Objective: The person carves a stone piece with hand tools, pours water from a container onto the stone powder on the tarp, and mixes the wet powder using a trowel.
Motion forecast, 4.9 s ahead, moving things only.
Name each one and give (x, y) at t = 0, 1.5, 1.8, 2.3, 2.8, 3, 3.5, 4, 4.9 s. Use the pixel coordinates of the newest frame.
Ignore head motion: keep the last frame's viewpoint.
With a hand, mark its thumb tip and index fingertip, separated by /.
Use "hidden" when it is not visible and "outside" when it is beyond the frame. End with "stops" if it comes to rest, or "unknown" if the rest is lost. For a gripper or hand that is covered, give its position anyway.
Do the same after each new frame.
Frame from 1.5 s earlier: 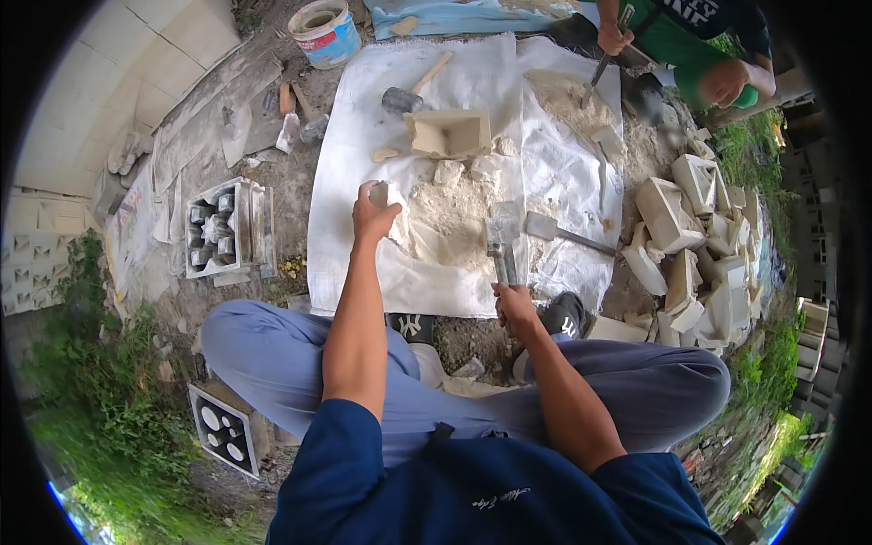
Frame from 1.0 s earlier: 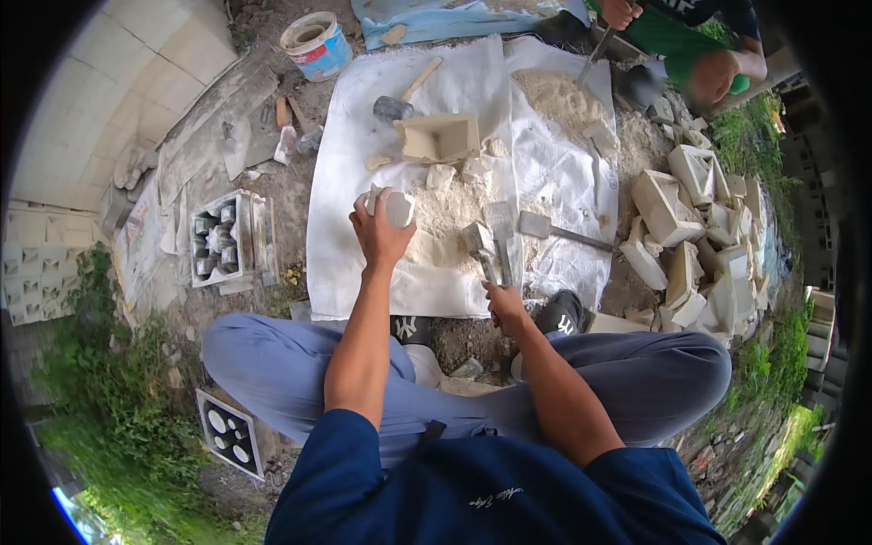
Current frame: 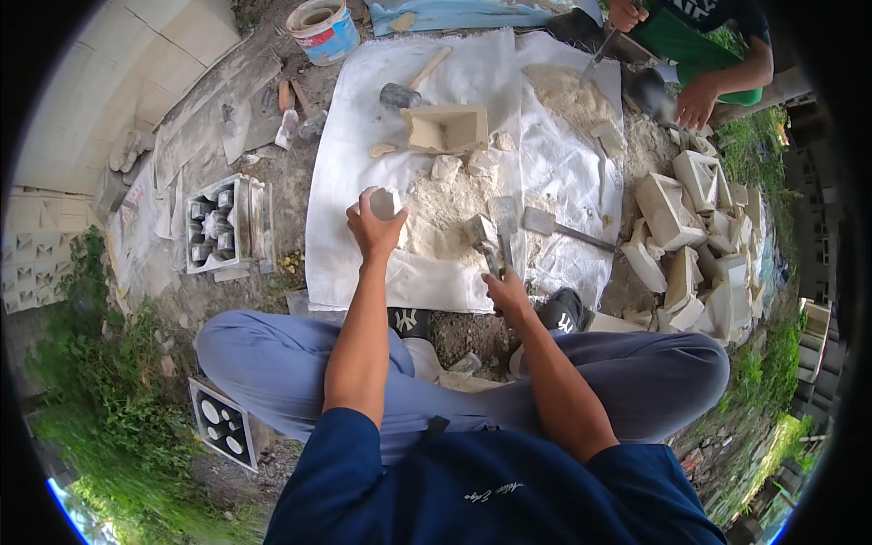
metal tamper with pipe handle and square head: (489, 249) (431, 212) (427, 199) (433, 195) (446, 198) (433, 198) (428, 211) (419, 216) (460, 217)
large angular white stone piece: (386, 207) (364, 206) (371, 208) (371, 205) (369, 204) (370, 205) (368, 208) (369, 209) (376, 207)
left hand: (405, 213)/(372, 191) (387, 209)/(373, 197) (403, 217)/(384, 195) (403, 215)/(385, 190) (408, 214)/(389, 191) (404, 211)/(386, 190) (401, 216)/(384, 196) (402, 218)/(387, 198) (419, 215)/(406, 195)
right hand: (487, 275)/(495, 274) (433, 171)/(444, 204) (427, 154)/(439, 191) (431, 147)/(440, 180) (450, 152)/(457, 186) (440, 143)/(444, 178) (431, 164)/(438, 201) (423, 168)/(431, 207) (486, 170)/(485, 208)

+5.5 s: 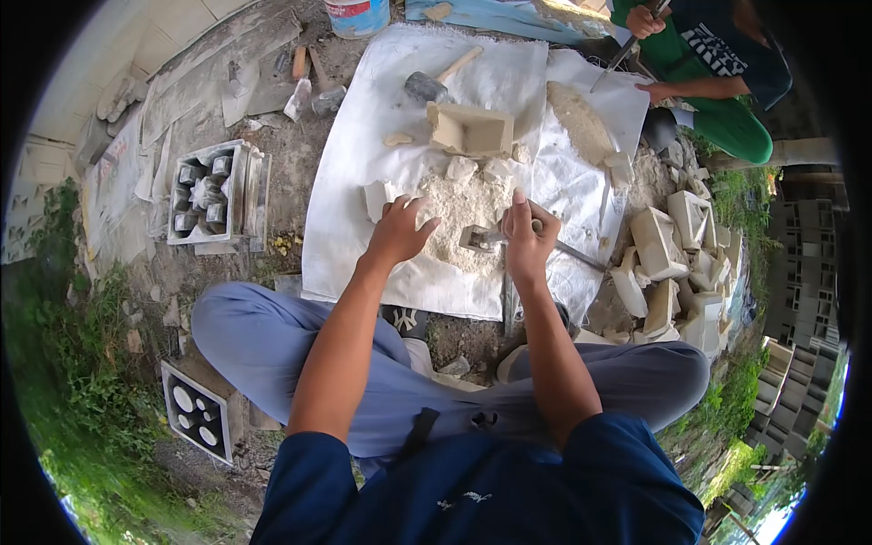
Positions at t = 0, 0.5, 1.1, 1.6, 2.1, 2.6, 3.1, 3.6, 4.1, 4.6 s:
metal tamper with pipe handle and square head: (490, 237) (475, 242) (464, 244) (468, 224) (467, 190) (446, 173) (430, 132) (420, 129) (419, 131) (420, 142)
large angular white stone piece: (395, 202) (390, 204) (386, 203) (382, 199) (384, 190) (380, 188) (370, 181) (372, 172) (373, 172) (379, 182)
left hand: (436, 221)/(422, 197) (427, 219)/(415, 199) (414, 215)/(411, 199) (395, 209)/(398, 199) (402, 195)/(403, 184) (377, 181)/(378, 173) (372, 181)/(372, 172) (375, 168)/(374, 159) (375, 173)/(376, 164) (384, 191)/(380, 170)
right hand: (516, 194)/(509, 231) (494, 201)/(490, 239) (470, 217)/(472, 246) (484, 191)/(482, 220) (481, 152)/(475, 181) (464, 133)/(456, 162) (448, 78)/(443, 113) (423, 78)/(423, 109) (420, 82)/(423, 111) (423, 98)/(425, 130)

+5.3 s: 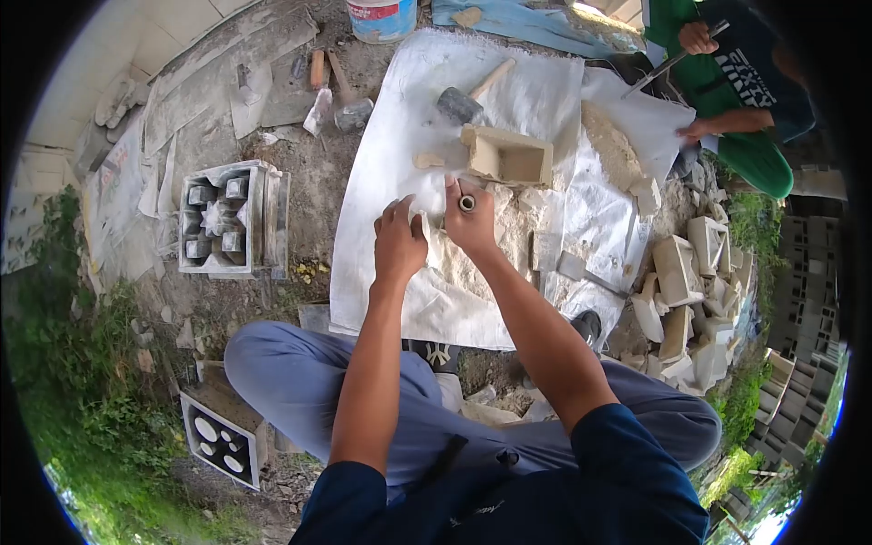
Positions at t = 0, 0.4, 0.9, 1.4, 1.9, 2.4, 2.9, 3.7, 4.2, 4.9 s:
metal tamper with pipe handle and square head: (463, 208) (462, 223) (482, 251) (496, 254) (510, 244) (517, 265) (524, 267) (496, 281) (482, 290) (487, 281)
large angular white stone piece: (414, 218) (412, 217) (418, 214) (430, 214) (438, 213) (441, 216) (437, 218) (431, 222) (429, 221) (423, 224)
left hand: (415, 214)/(409, 194) (415, 217)/(409, 196) (425, 215)/(419, 193) (437, 219)/(432, 196) (445, 215)/(442, 192) (446, 220)/(445, 199) unknown
right hand: (446, 177)/(453, 202) (463, 180)/(465, 208) (502, 219)/(495, 246) (516, 237)/(507, 264) (527, 209)/(521, 238) (530, 229)/(524, 258) (542, 231)/(534, 260) (497, 264)/(505, 292) (473, 280)/(486, 297) (480, 264)/(504, 294)

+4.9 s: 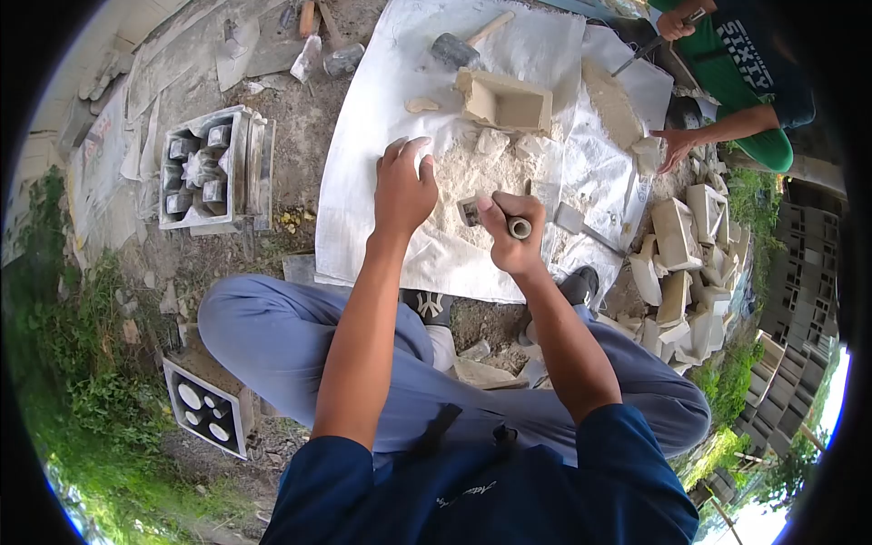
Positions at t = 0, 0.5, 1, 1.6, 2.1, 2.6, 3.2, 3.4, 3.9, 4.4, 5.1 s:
metal tamper with pipe handle and square head: (486, 214) (489, 220) (529, 204) (611, 217) (590, 245) (587, 246) (559, 239) (581, 246) (566, 243) (551, 232) (542, 188)
large angular white stone piece: (416, 159) (413, 158) (429, 156) (438, 170) (462, 172) (456, 171) (440, 172) (435, 173) (427, 170) (422, 170) (417, 167)
left hand: (424, 160)/(422, 141) (421, 159)/(419, 141) (441, 157)/(438, 139) (488, 165)/(485, 147) (522, 173)/(517, 154) (515, 177)/(509, 158) (491, 182)/(487, 165) (483, 186)/(479, 170) (468, 183)/(463, 167) (468, 178)/(464, 164) (457, 172)/(456, 158)
right hand: (478, 194)/(504, 230) (493, 195)/(501, 237) (553, 162)/(554, 201) (676, 196)/(650, 229) (634, 253)/(610, 274) (619, 248)/(599, 273) (570, 225)/(564, 252) (605, 243)/(594, 275) (590, 237)/(580, 267) (569, 228)/(565, 255) (555, 156)/(550, 182)

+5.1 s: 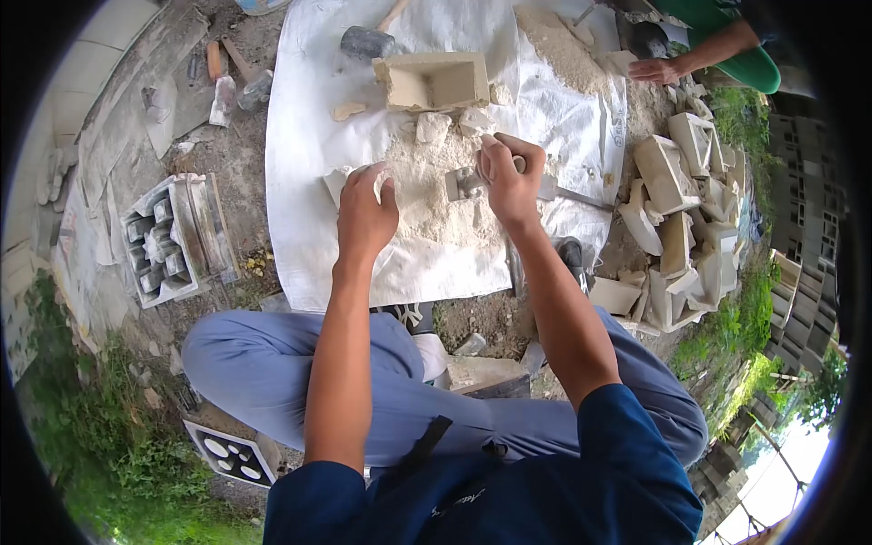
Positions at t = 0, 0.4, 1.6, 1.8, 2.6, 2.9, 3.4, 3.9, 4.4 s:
metal tamper with pipe handle and square head: (478, 178) (479, 166) (555, 134) (560, 133) (557, 146) stops
small rough white stone chunk: (433, 128) (433, 128) (436, 126) (439, 129) (427, 164) (411, 159) (409, 130) (411, 139) (448, 151)
left hand: (387, 181)/(384, 164) (391, 176)/(388, 160) (449, 131)/(432, 109) (453, 133)/(431, 113) (438, 179)/(429, 150) (426, 173)/(411, 155) (404, 137)/(402, 118) (409, 150)/(402, 131) (436, 167)/(440, 151)
right hand: (485, 136)/(486, 168) (489, 121)/(492, 150) (592, 111)/(587, 139) (595, 111)/(591, 138) (584, 123)/(574, 146) (584, 126)/(574, 151) (582, 120)/(572, 144) stops

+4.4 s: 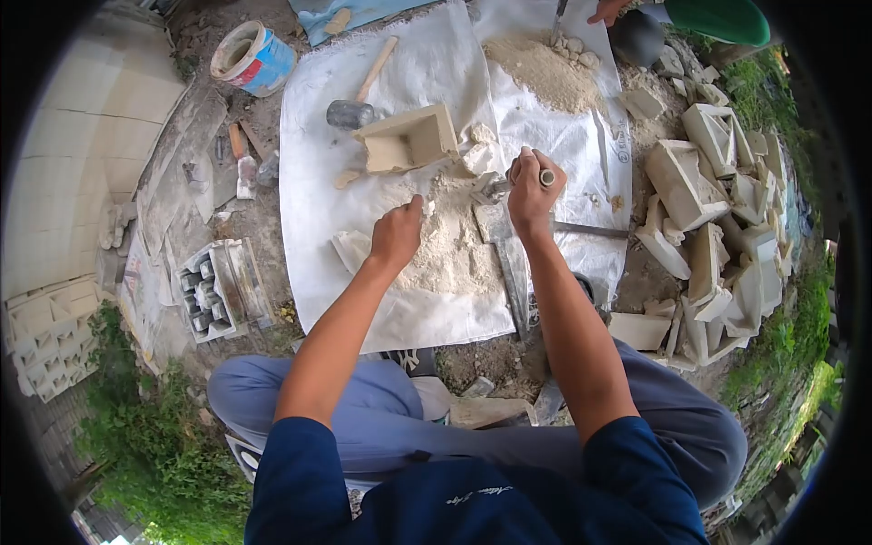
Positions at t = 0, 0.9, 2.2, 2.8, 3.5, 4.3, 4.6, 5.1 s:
metal tamper with pipe handle and square head: (503, 185) (501, 186) (358, 245) (371, 236) (420, 245) (364, 267) (361, 244) (350, 208)
left hand: (414, 225)/(416, 209) (399, 228)/(402, 215) (361, 222)/(346, 214) stops
right hand: (526, 150)/(519, 178) (516, 152)/(515, 180) (360, 221)/(387, 251) (369, 219)/(390, 244) (421, 213)/(435, 244) (356, 245)/(383, 270) (342, 222)/(364, 239) (328, 164)/(348, 185)

